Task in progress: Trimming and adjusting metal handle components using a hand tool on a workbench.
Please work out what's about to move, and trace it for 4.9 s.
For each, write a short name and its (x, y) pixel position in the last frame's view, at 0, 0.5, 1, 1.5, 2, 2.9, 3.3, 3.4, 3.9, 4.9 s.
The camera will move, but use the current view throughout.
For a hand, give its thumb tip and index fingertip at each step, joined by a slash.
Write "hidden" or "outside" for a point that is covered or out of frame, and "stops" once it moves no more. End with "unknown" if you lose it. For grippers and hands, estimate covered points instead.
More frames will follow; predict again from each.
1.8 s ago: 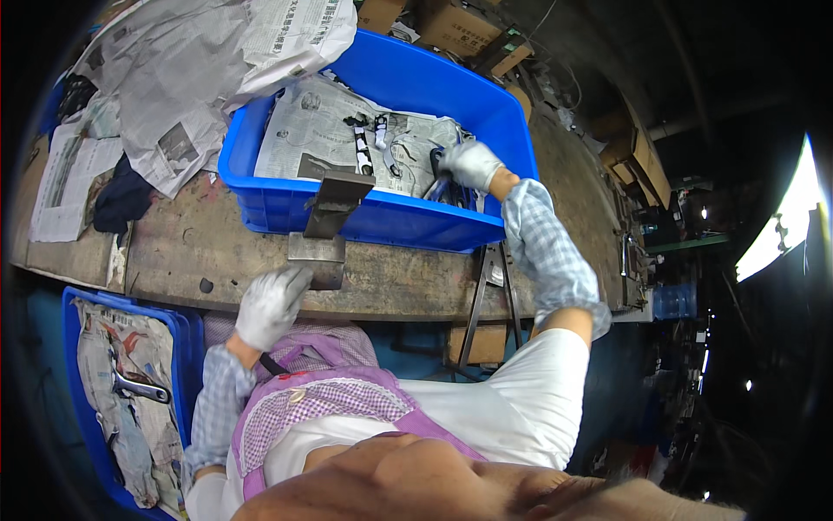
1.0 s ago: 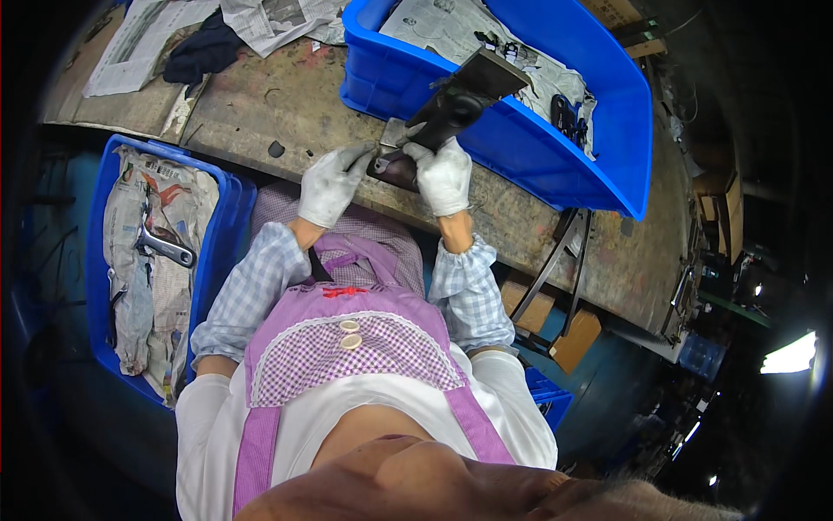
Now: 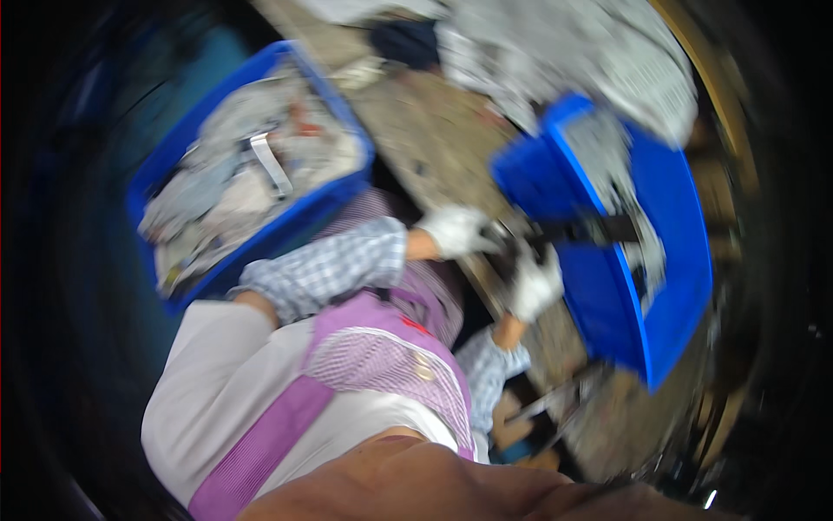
black and silver crank-shaped handle: (527, 238) (221, 120) hidden hidden hidden (217, 116) stops
black and silver crank-shaped handle: (641, 275) (641, 275) (641, 275) (641, 275) (632, 255) (597, 327) (556, 238) (553, 236) (538, 234) hidden
left hand: (496, 251)/(481, 233) (238, 123)/(239, 104) (249, 77)/(258, 62) (585, 355)/(588, 349) (586, 379)/(585, 373) (480, 248)/(500, 228) (474, 221)/(481, 213) (488, 238)/(492, 225) (499, 242)/(472, 237) (286, 116)/(286, 105)
right hand: (507, 247)/(514, 237) (467, 228)/(464, 214) (613, 306)/(595, 294) (637, 262)/(652, 251) (645, 258)/(654, 256) (572, 295)/(577, 290) (524, 240)/(532, 235) (528, 242)/(536, 238) (521, 243)/(529, 237) (600, 303)/(589, 290)

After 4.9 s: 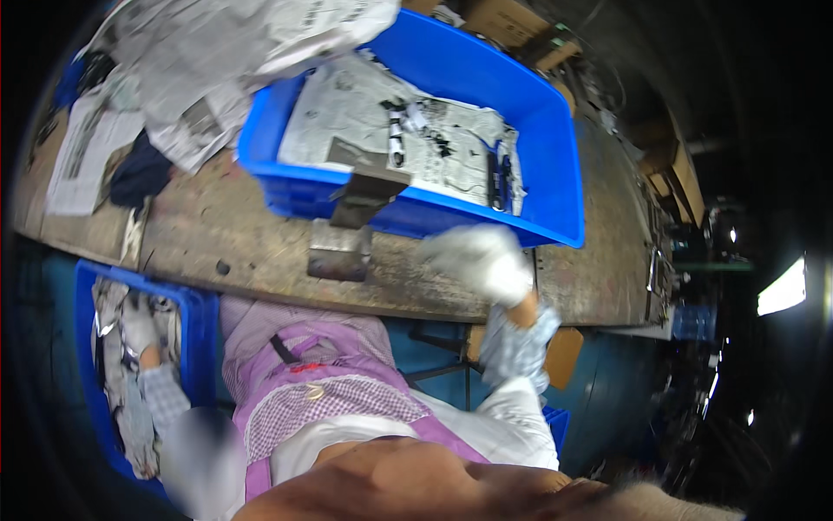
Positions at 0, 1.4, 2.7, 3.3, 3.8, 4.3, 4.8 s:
black and silver crank-shaped handle: (495, 180) (383, 233) (146, 319) (141, 310) stops
left hand: (139, 299)/(132, 289) (308, 267)/(311, 268) (168, 330)/(160, 316) (175, 302)/(155, 282) (138, 319)/(128, 331) (120, 310)/(117, 320) (135, 324)/(123, 314)
right hand: (448, 261)/(431, 255) (354, 247)/(360, 238) (338, 273)/(322, 260) (351, 269)/(335, 262) (348, 271)/(329, 264) stops

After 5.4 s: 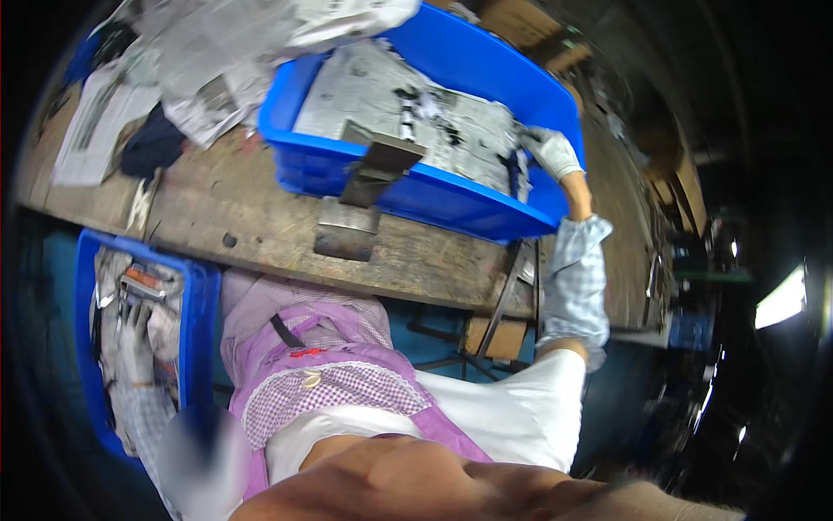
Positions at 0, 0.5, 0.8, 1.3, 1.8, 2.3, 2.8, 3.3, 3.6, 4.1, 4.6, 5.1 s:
black and silver crank-shaped handle: (517, 169) (524, 165) (528, 162) (567, 131) (382, 205) (374, 188) (361, 188) (154, 337) (135, 313) (144, 307) hidden hidden
left hand: (143, 324)/(147, 300) (144, 279)/(135, 260) (103, 317)/(97, 307) (338, 259)/(342, 227) (304, 248)/(304, 236) (327, 231)/(318, 219) (342, 234)/(314, 235) (163, 325)/(156, 307) (146, 323)/(134, 314) (165, 332)/(157, 318) (164, 267)/(146, 247) (330, 209)/(361, 189)
right hand: (526, 142)/(528, 149) (410, 149)/(424, 149) (523, 167)/(533, 142) (560, 121)/(549, 127) (361, 223)/(362, 215) (356, 214)/(365, 203) (353, 222)/(372, 201) (171, 283)/(157, 282) (165, 263)/(145, 246) (150, 291)/(145, 283) (303, 271)/(295, 252) (456, 301)/(451, 286)

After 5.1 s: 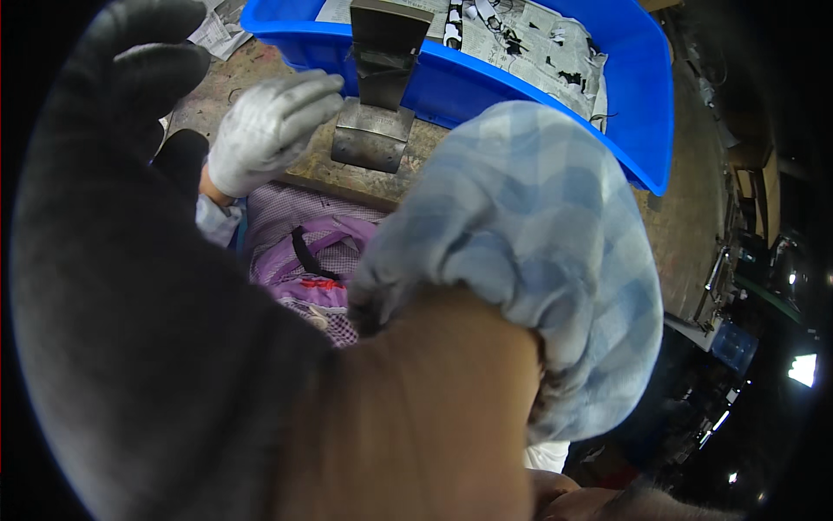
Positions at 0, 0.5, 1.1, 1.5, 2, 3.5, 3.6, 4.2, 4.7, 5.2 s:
torn newspaper sheet: (475, 36) (475, 36) (475, 36) (475, 36) (454, 37) hidden hidden hidden outside (230, 5)
black and silver crank-shaped handle: hidden hidden hidden hidden hidden hidden outside outside outside (603, 75)
left hand: (305, 125)/(337, 98) (315, 162)/(343, 133) (317, 173)/(335, 147) (253, 149)/(256, 131) (332, 6)/outside unknown
right hand: (437, 258)/(435, 235) (433, 241)/(423, 219) (486, 204)/(459, 182) (538, 30)/(511, 19) (499, 115)/(512, 104) unknown

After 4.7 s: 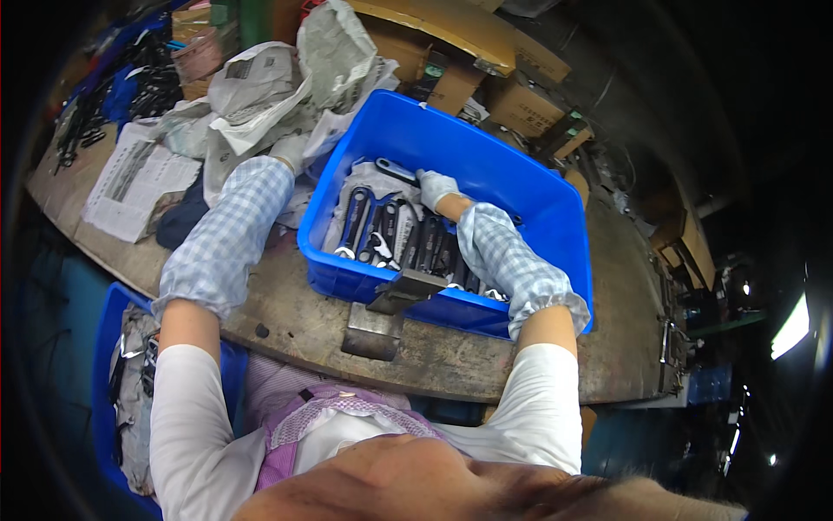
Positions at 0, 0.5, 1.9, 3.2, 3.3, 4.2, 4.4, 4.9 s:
torn newspaper sheet: (293, 81) (273, 121) stops
black and silver crank-shaped handle: (410, 177) (541, 305) (365, 329) (160, 394) (159, 395) (159, 405) stops
black and silver crank-shaped handle: hidden hidden hidden hidden (493, 222) (491, 197) (500, 193) (484, 208)
left hand: (311, 150)/(306, 143) (346, 345)/(349, 321) (342, 348)/(328, 340) (168, 406)/(148, 393) (156, 401)/(140, 394) (344, 374)/(355, 362) (342, 377)/(351, 365) (377, 381)/(391, 367)
right hand: (419, 189)/(419, 179) (530, 300)/(515, 284) (370, 340)/(356, 326) (365, 386)/(356, 375) (447, 325)/(438, 314) (493, 205)/(488, 194) (504, 193)/(501, 183) (468, 204)/(482, 204)

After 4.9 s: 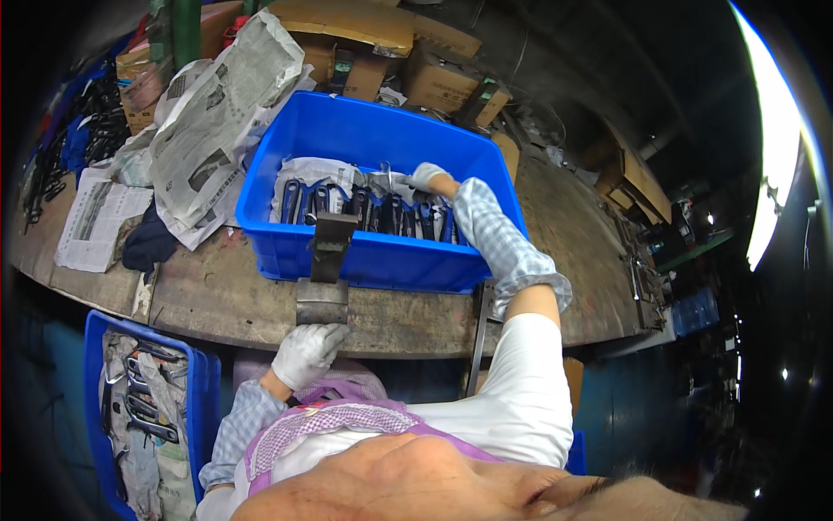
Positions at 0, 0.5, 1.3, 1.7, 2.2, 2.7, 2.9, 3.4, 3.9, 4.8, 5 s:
black and silver crank-shaped handle: (414, 181) (397, 201) (338, 384) (330, 315) (322, 268) (277, 365) (175, 412) (148, 437) (149, 433) (153, 424) (153, 424)
black and silver crank-shaped handle: hidden hidden hidden hidden hidden hidden hidden hidden (453, 226) (473, 178) (406, 252)
left hand: (333, 348)/(343, 331) (329, 336)/(341, 317) (349, 403)/(358, 373) (282, 326)/(281, 312) (318, 311)/(296, 311) (294, 336)/(304, 337) (204, 407)/(193, 392) (156, 430)/(141, 419) (165, 383)/(151, 365) (315, 345)/(311, 315) (300, 341)/(299, 329)
right hand: (401, 182)/(416, 182) (409, 194)/(397, 195) (342, 364)/(335, 366) (320, 323)/(321, 314) (342, 292)/(345, 279) (297, 328)/(283, 322) (286, 335)/(264, 327) (338, 352)/(329, 351) (455, 200)/(448, 187) (490, 168)/(477, 171) (415, 246)/(407, 238)

